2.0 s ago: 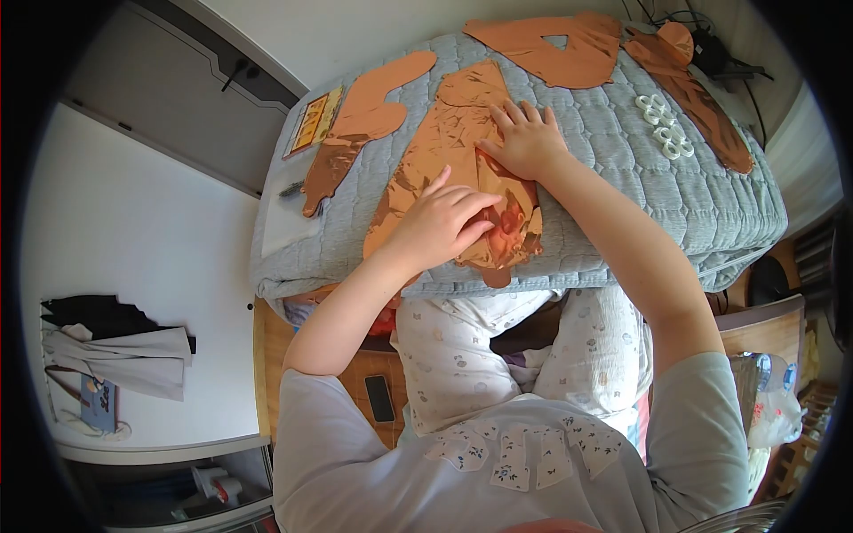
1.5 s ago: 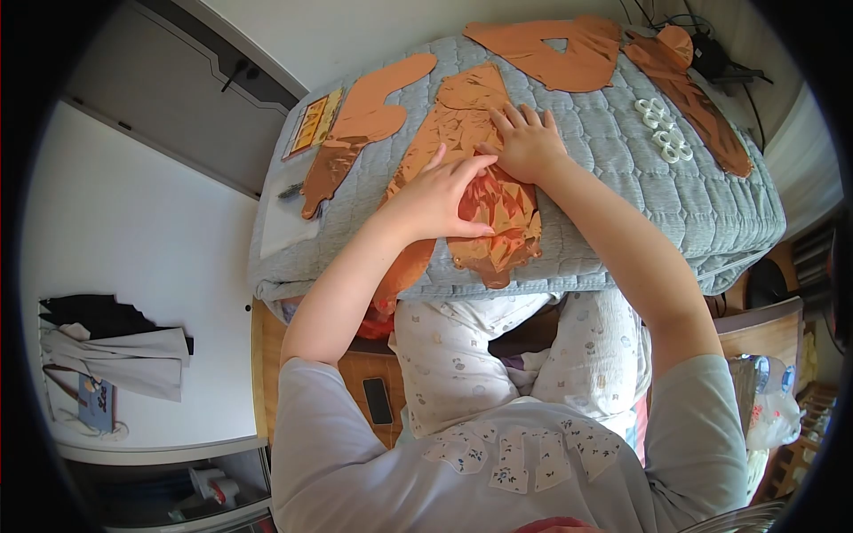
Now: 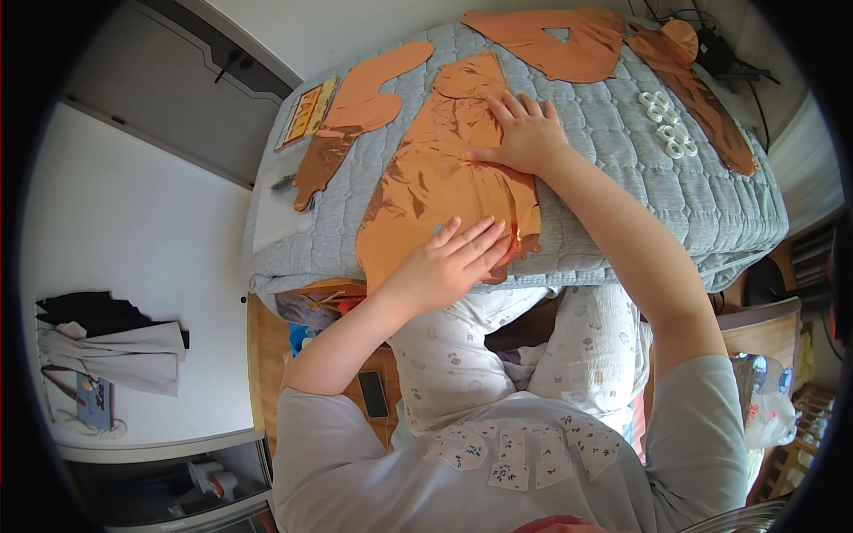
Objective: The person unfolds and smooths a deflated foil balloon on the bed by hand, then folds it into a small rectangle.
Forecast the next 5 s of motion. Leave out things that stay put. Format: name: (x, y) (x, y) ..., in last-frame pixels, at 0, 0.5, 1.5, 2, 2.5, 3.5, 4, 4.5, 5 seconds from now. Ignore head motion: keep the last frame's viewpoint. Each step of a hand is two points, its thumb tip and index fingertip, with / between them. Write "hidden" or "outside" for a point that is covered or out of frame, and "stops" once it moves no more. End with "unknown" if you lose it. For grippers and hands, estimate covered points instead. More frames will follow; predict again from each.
copper foil letter balloon: (461, 165) (457, 169) (477, 160) (483, 165) stops
left hand: (483, 269)/(503, 244) (468, 309)/(487, 288) (489, 238)/(504, 213) (452, 157)/(448, 118) (468, 175)/(454, 121) (467, 177)/(455, 112) (480, 177)/(466, 114) (478, 174)/(469, 115) (476, 173)/(478, 120)
right hand: (469, 158)/(494, 97) (468, 157)/(493, 95) (494, 145)/(493, 97) (500, 130)/(493, 96) (503, 130)/(494, 97) (504, 133)/(494, 97) (505, 130)/(507, 99) (501, 119)/(503, 110) (501, 124)/(501, 110)

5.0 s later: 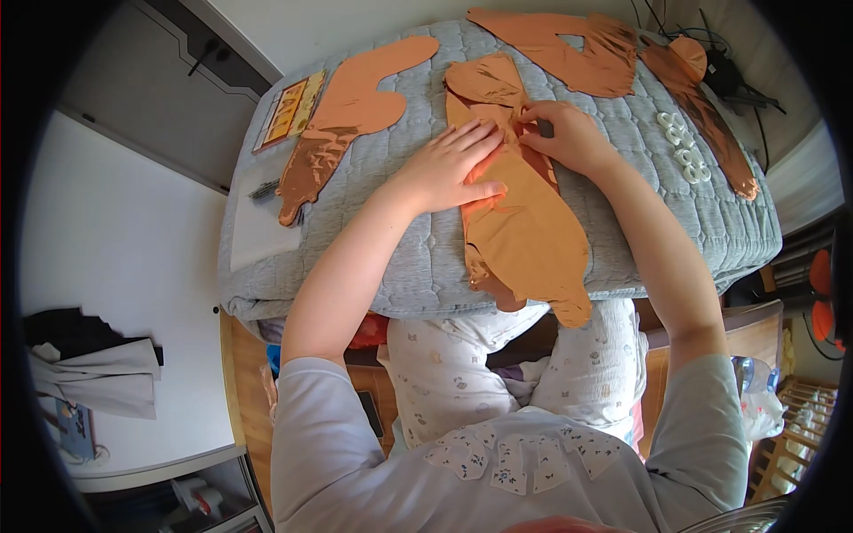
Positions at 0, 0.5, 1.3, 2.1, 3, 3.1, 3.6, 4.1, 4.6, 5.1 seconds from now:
left hand: (498, 189)/(500, 130) (488, 184)/(501, 131) (461, 136)/(460, 102) (471, 139)/(456, 90) (503, 194)/(492, 133) (505, 193)/(493, 130) (509, 212)/(501, 142) (512, 215)/(501, 141) (506, 209)/(505, 141) (507, 210)/(504, 141)
right hand: (525, 136)/(523, 120) (494, 258)/(475, 233) (507, 284)/(472, 244) (506, 283)/(472, 246) (538, 147)/(534, 143) (535, 151)/(533, 147) (563, 210)/(561, 183) (563, 281)/(555, 234) (552, 282)/(521, 249) (523, 277)/(522, 223)

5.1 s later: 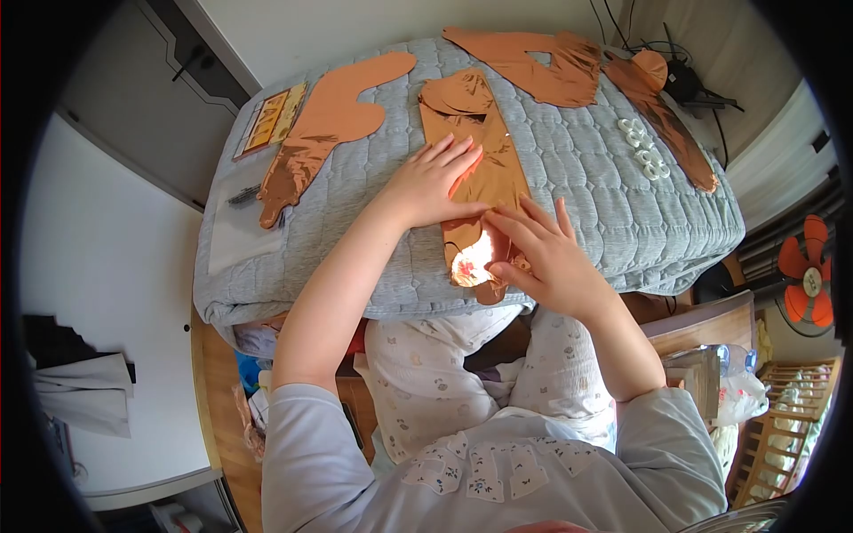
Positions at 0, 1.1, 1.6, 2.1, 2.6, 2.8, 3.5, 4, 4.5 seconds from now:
right hand: (499, 266)/(496, 216) (489, 308)/(488, 242) (505, 291)/(490, 256) (496, 309)/(469, 270) (507, 238)/(498, 209) (509, 247)/(499, 214) (513, 258)/(489, 169) (514, 278)/(482, 182) (523, 263)/(493, 178)

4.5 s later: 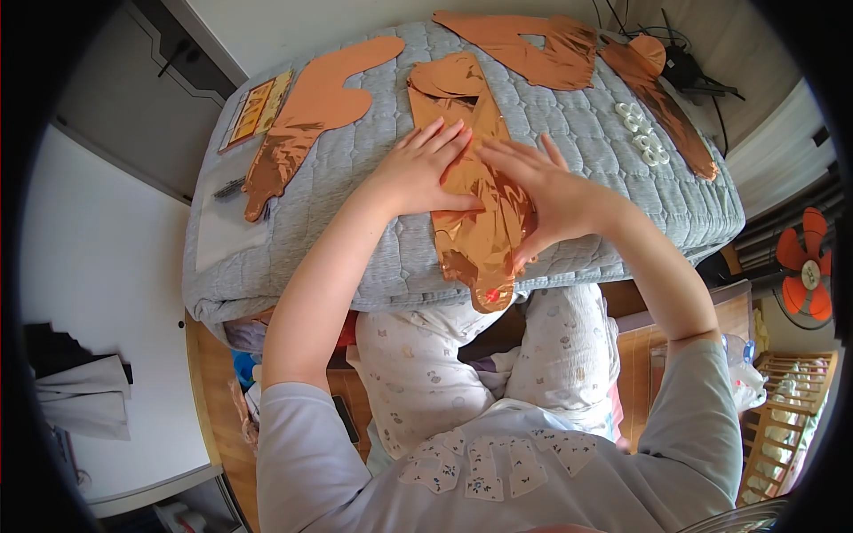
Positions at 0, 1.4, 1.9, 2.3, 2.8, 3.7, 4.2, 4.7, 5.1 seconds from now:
copper foil letter balloon: (469, 165) (488, 185) stops
left hand: (474, 211)/(461, 130) (481, 257)/(475, 148) (460, 264)/(488, 228) unknown
right hand: (518, 252)/(485, 163) (536, 251)/(506, 236) (537, 253)/(509, 236) (541, 253)/(530, 234) (540, 253)/(521, 233) (547, 260)/(540, 241) (548, 260)/(536, 241) (527, 268)/(504, 247) (523, 271)/(507, 248)

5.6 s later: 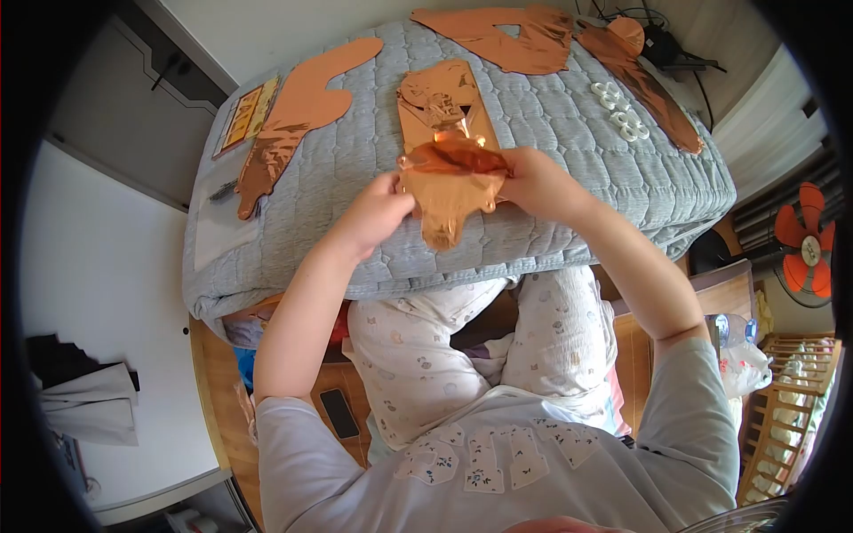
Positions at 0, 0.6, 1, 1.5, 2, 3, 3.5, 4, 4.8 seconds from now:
left hand: (424, 190)/(434, 182) (427, 203)/(402, 146) (440, 207)/(412, 148) (445, 208)/(409, 147) (439, 207)/(409, 149) (474, 259)/(464, 202) (473, 259)/(467, 203) (471, 258)/(468, 203) (467, 262)/(473, 208)
right hand: (488, 187)/(478, 174) (465, 172)/(472, 176) (466, 175)/(475, 179) (468, 175)/(475, 178) (467, 176)/(476, 178) (467, 175)/(475, 177) (509, 203)/(507, 177) (516, 206)/(520, 167) (506, 249)/(498, 206)

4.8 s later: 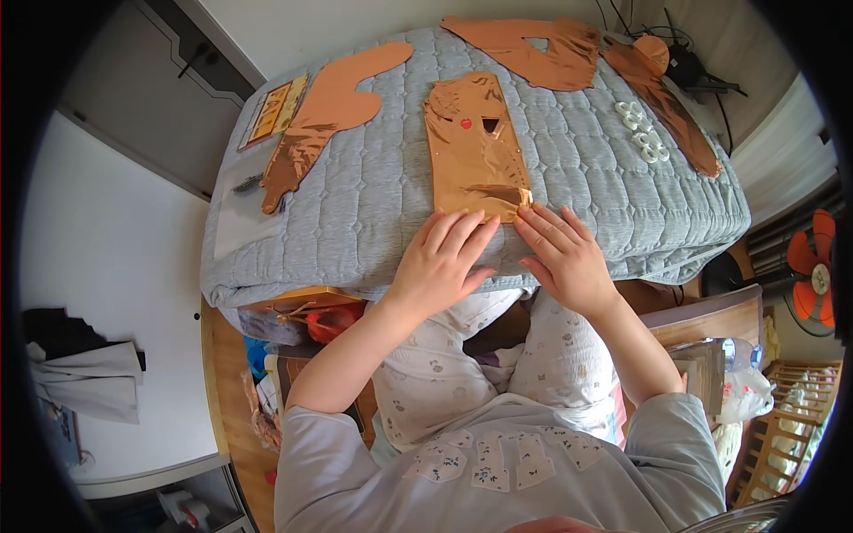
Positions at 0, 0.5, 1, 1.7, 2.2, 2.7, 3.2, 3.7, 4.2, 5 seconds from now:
copper foil letter balloon: (476, 147) (473, 148) (471, 149) (470, 151) (471, 161) (481, 171) (484, 175) (485, 177) (486, 185) (486, 186)
left hand: (486, 272)/(496, 221) (467, 279)/(470, 230) (465, 280)/(466, 233) (432, 224)/(439, 212) (446, 265)/(443, 238) (445, 251)/(456, 233) (459, 268)/(462, 230) (470, 266)/(468, 189) (449, 241)/(470, 195) (456, 238)/(470, 198)
right hand: (524, 262)/(520, 220) (530, 257)/(519, 219) (535, 249)/(527, 218) (538, 233)/(528, 211) (538, 248)/(532, 229) (539, 253)/(538, 244) (540, 265)/(540, 247) (527, 256)/(525, 195) (529, 241)/(518, 196) (524, 230)/(510, 192)

